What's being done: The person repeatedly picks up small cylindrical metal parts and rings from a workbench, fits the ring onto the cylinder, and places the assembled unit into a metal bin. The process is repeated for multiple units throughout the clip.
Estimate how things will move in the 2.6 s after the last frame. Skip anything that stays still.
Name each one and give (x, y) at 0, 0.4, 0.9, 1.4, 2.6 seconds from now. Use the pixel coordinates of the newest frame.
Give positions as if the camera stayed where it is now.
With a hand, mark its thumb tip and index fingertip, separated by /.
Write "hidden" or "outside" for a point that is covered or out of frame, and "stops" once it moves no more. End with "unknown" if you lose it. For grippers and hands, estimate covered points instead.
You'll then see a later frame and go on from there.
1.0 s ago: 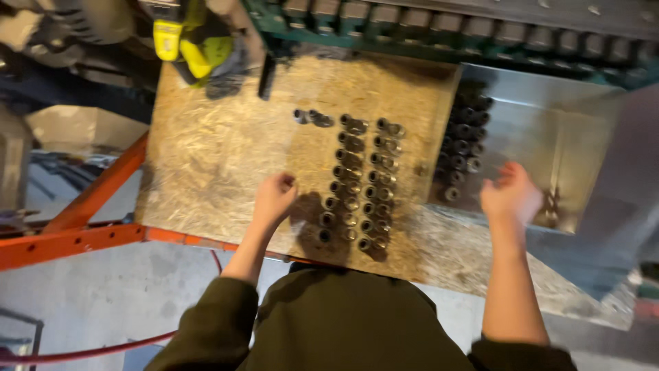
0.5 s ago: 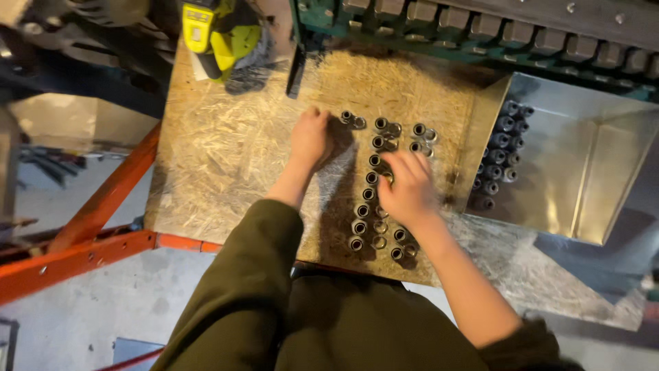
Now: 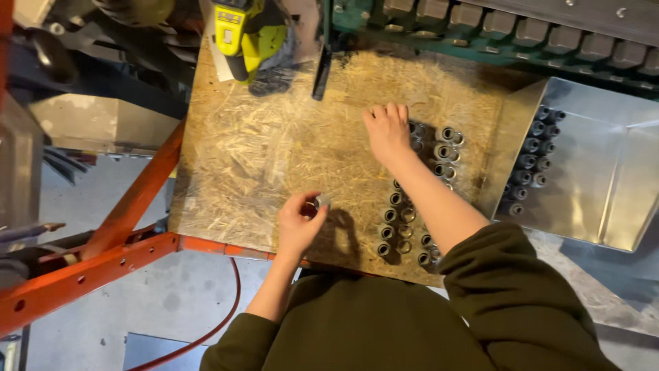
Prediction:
gray cylindrical cap nut: (317, 203) (319, 192) (377, 215) (393, 248) (389, 259)
gray cylindrical threaded fitting: (362, 138) (352, 151) (400, 228) (411, 253) (410, 271)
left hand: (324, 208)/(317, 193) (326, 197)/(319, 183) (375, 215)/(372, 205) (398, 260)/(392, 233) (395, 273)/(392, 247)
right hand: (370, 121)/(365, 117) (355, 160)/(345, 144) (393, 235)/(397, 221) (402, 253)/(406, 239) (416, 263)/(416, 285)

